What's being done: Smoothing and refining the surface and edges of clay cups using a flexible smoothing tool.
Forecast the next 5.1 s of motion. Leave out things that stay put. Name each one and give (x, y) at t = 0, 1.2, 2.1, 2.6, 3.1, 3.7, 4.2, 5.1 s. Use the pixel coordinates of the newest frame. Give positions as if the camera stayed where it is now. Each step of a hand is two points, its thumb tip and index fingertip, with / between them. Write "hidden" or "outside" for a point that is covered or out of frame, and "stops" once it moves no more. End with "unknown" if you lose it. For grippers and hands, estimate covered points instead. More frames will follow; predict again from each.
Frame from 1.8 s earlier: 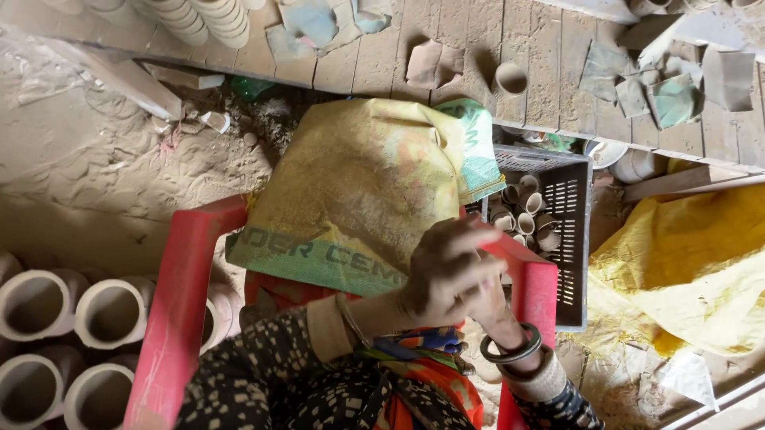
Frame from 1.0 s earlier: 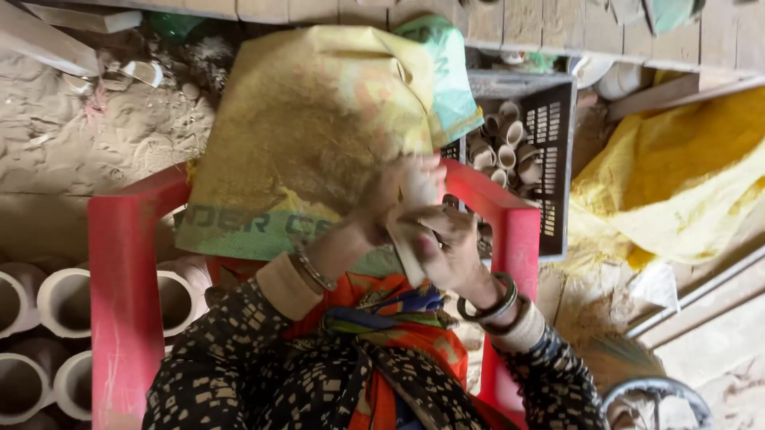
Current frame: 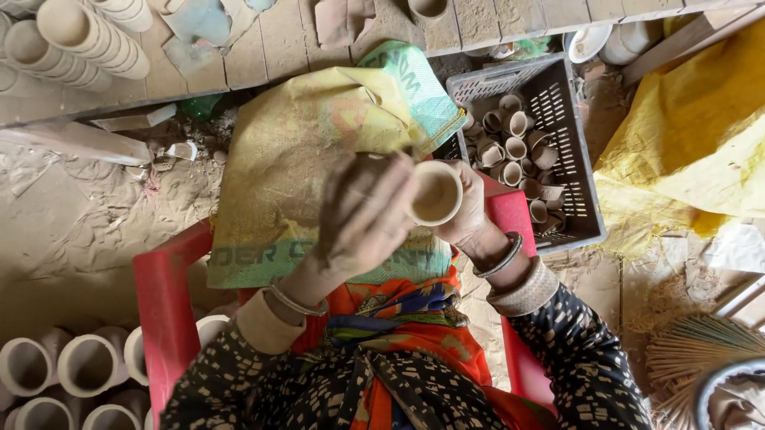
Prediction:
small ribbed clay cup: (433, 193) (434, 193) (431, 193) (458, 184) (473, 145) (434, 200) (451, 196) (453, 201)
flexible beige sandpaper piece: (380, 173) (378, 158) (384, 170) (393, 178) (306, 182) (376, 192) (358, 187) (374, 197)
left hand: (404, 203)/(396, 171) (405, 205)/(421, 186) (412, 214)/(427, 199) (396, 198)/(398, 170) (300, 167)/(310, 156) (349, 179)/(388, 154) (330, 184)/(354, 161) (373, 214)/(368, 182)
right hand: (446, 163)/(415, 169) (440, 168)/(426, 165) (435, 180)/(425, 171) (483, 151)/(446, 160) (488, 139)/(480, 127) (414, 211)/(421, 192) (467, 150)/(425, 165) (470, 165)/(430, 174)

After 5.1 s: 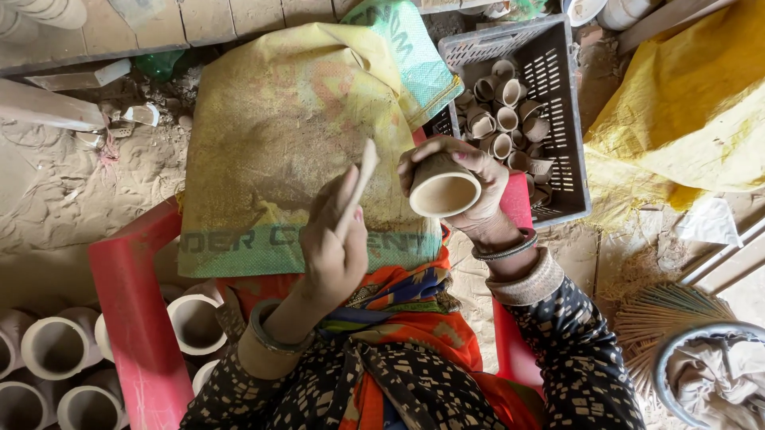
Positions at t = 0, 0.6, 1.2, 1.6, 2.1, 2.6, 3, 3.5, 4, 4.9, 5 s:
small ribbed clay cup: (445, 189) (438, 174) (441, 161) (448, 171) (441, 151) (402, 150) (380, 158) (385, 154) (386, 157) (381, 159) (385, 163)
flexible beige sandpaper piece: (359, 185) (410, 198) (369, 164) (350, 176) (334, 167) (346, 191) (341, 186) (314, 181) (323, 166) (322, 181) (320, 170)
left hand: (358, 204)/(351, 168) (428, 218)/(442, 189) (415, 202)/(428, 179) (346, 202)/(346, 167) (333, 195)/(331, 161) (333, 195)/(341, 187) (326, 183)/(340, 158) (294, 188)/(314, 154) (321, 188)/(335, 150) (364, 208)/(341, 159) (371, 196)/(343, 145)
right hand: (463, 149)/(420, 159) (469, 146)/(431, 146) (472, 128)/(447, 126) (468, 130)/(442, 140) (461, 116)/(413, 123) (438, 127)/(394, 113) (409, 154)/(408, 153) (421, 140)/(398, 134) (418, 140)/(389, 135) (389, 193)/(381, 173) (388, 199)/(382, 183)

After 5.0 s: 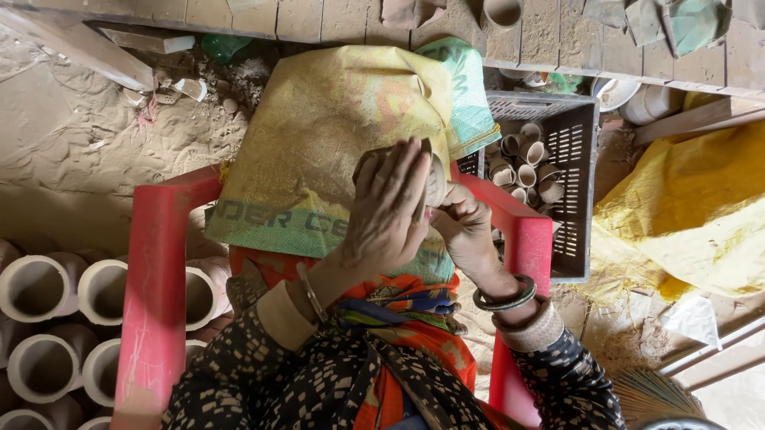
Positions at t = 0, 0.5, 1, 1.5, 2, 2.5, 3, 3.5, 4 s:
small ribbed clay cup: (435, 180) (434, 189) (436, 185) (438, 181) (450, 184) (452, 184) (452, 189) (444, 207) (439, 191)
flexible beige sandpaper piece: (388, 167) (418, 161) (417, 181) (405, 160) (397, 183) (406, 170) (410, 170) (414, 179) (384, 168)
left hand: (424, 202)/(418, 150) (427, 166)/(427, 119) (441, 196)/(443, 152) (381, 157)/(424, 128) (447, 219)/(452, 179) (446, 196)/(451, 161) (446, 199)/(448, 165) (429, 183)/(428, 179) (368, 161)/(389, 145)
right hand: (428, 213)/(428, 197) (433, 213)/(433, 207) (448, 208)/(446, 201) (454, 209)/(451, 191) (443, 212)/(443, 194) (446, 204)/(449, 194) (445, 209)/(448, 201) (437, 218)/(433, 210) (448, 221)/(449, 202)

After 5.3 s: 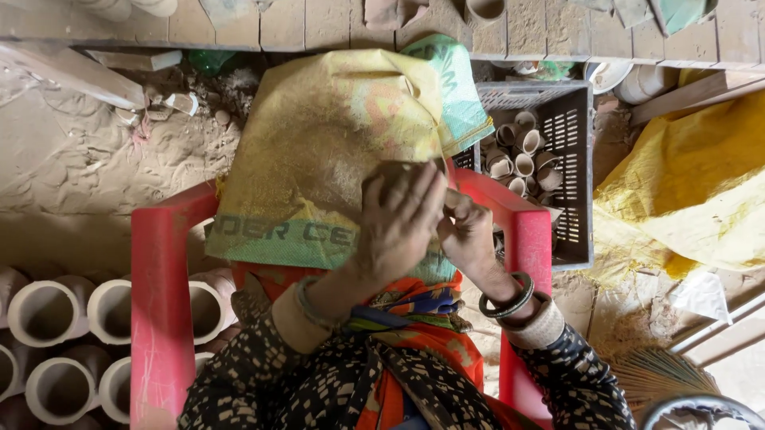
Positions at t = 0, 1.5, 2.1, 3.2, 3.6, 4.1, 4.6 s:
small ribbed clay cup: (440, 185) hidden (428, 188) (439, 201) (436, 197) (432, 191) (428, 185)
flexible beige sandpaper piece: (397, 174) (421, 174) (414, 155) hidden hidden (401, 183) (375, 185)
left hand: (435, 198)/(430, 172) (442, 195)/(442, 150) (390, 162)/(422, 125) (432, 186)/(439, 137) (429, 179)/(427, 124) (423, 176)/(426, 143) (353, 162)/(395, 138)
right hand: (436, 213)/(428, 193) (441, 208)/(445, 196) (428, 220)/(429, 200) (432, 223)/(429, 206) (425, 227)/(427, 224) (427, 226)/(435, 217) (437, 217)/(437, 193)

